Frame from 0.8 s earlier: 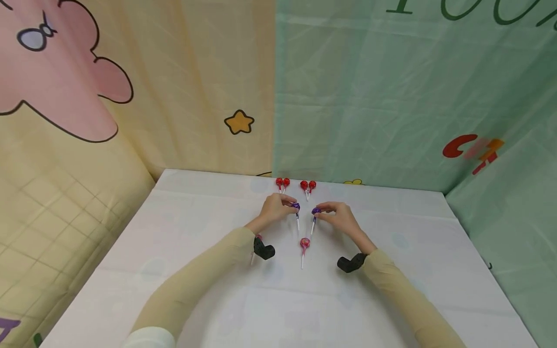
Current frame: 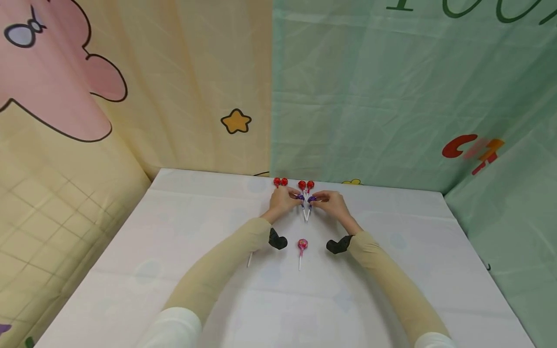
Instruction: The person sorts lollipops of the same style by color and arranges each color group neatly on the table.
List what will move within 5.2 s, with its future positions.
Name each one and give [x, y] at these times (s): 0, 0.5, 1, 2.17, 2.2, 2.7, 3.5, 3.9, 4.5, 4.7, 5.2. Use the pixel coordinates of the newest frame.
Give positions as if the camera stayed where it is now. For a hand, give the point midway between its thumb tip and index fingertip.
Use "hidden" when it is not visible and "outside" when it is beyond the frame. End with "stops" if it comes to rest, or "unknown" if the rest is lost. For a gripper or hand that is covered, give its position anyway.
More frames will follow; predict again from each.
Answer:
left hand: [300, 198] [302, 201] [303, 202] [303, 202] [303, 202] [302, 202] [285, 202] [271, 212] [255, 232] [253, 236] [255, 242]
right hand: [310, 200] [310, 201] [310, 202] [310, 202] [310, 202] [310, 203] [316, 206] [313, 222] [306, 239] [304, 242] [301, 245]

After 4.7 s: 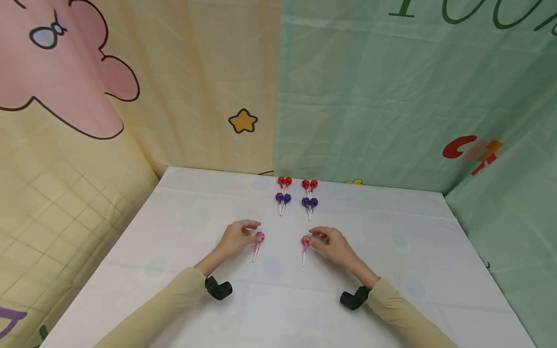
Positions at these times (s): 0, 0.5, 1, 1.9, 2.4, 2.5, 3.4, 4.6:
pink lollipop: [259, 240] [260, 240] [260, 240] [261, 240] [266, 238] [268, 236] [277, 223] [277, 222]
pink lollipop: [305, 244] [306, 243] [306, 242] [306, 242] [306, 240] [306, 239] [288, 224] [285, 223]
left hand: [259, 232] [260, 237] [261, 238] [261, 238] [266, 235] [268, 233] [276, 219] [276, 219]
right hand: [308, 239] [305, 241] [305, 241] [304, 241] [304, 238] [304, 237] [287, 223] [283, 221]

